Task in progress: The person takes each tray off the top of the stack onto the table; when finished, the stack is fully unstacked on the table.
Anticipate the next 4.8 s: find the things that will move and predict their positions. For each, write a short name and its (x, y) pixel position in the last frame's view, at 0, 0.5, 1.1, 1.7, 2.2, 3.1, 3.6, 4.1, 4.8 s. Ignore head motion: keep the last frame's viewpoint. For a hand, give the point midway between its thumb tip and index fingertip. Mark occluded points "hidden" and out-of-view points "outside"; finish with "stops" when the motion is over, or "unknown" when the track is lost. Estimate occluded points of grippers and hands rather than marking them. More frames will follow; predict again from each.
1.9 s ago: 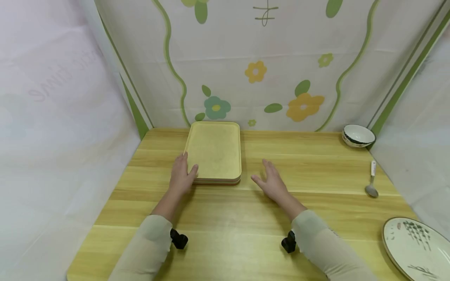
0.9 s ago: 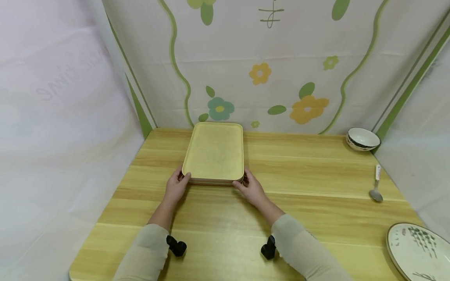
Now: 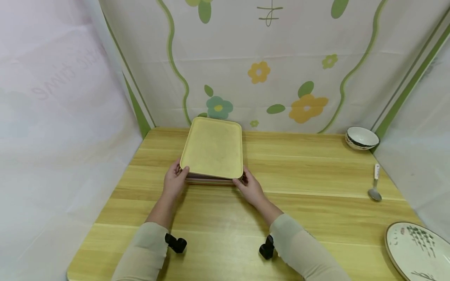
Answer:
yellow tray: (213, 147) (213, 147) (187, 140) (152, 147) (150, 156) (156, 156) stops
left hand: (183, 164) (182, 165) (153, 162) (116, 170) (111, 176) (120, 180) (121, 178) (120, 179) (143, 170)

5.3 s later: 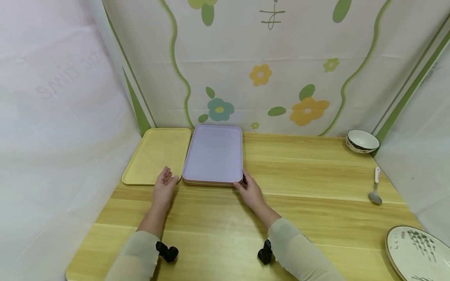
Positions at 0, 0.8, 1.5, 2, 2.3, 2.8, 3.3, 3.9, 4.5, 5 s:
lavender tray: (214, 153) (214, 153) (214, 153) (214, 150) (214, 149) (214, 149) (222, 149) (250, 145) (273, 152) (276, 156)
left hand: (170, 173) (182, 177) stops
right hand: (238, 176) (238, 176) (238, 176) (236, 170) (236, 169) (237, 169) (248, 169) (280, 170) (302, 176) (307, 179)

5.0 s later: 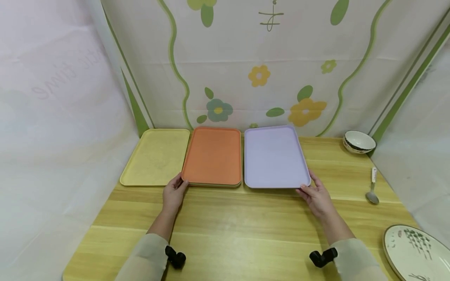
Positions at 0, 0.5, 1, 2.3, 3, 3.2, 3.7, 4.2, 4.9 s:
right hand: (306, 179) (302, 179) (299, 179) (282, 170) (249, 171) (244, 172) (239, 174) (239, 172) (237, 169)

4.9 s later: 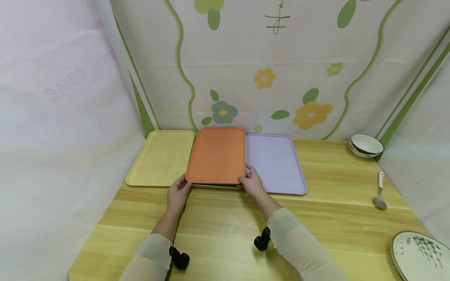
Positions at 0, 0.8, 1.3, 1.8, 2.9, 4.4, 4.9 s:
orange tray: (217, 155) (228, 151) (252, 145) (273, 145) (329, 158) (336, 164) (333, 164)
right hand: (242, 171) (254, 167) (279, 163) (304, 164) (370, 175) (376, 176) (378, 182)

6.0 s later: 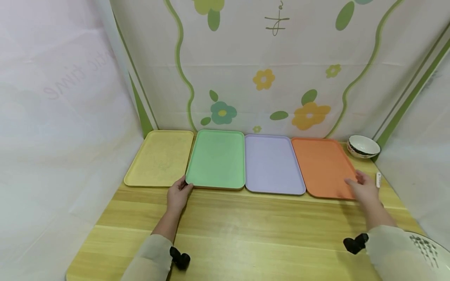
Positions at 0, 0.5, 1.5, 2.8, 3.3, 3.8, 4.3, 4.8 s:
mint green tray: (217, 158) (217, 158) (217, 158) (217, 158) (217, 157) (217, 156) (226, 152) (245, 152)
right hand: (356, 174) (323, 169) (259, 173) (244, 177) (243, 173) (242, 172) (254, 168) (278, 166)

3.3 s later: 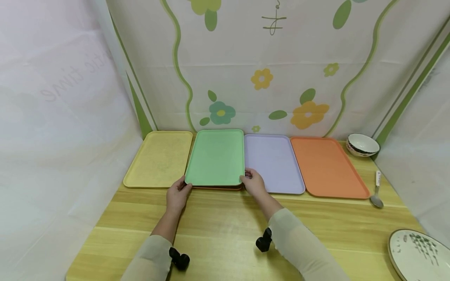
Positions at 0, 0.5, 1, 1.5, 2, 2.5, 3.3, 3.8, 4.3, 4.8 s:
mint green tray: (216, 157) (216, 156) (224, 152) (244, 152) (260, 157) (266, 174) (269, 203) (270, 214) (267, 224) (267, 229)
right hand: (242, 173) (241, 171) (252, 167) (277, 166) (301, 164) (308, 169) (309, 183) (304, 186) (297, 191) (295, 196)

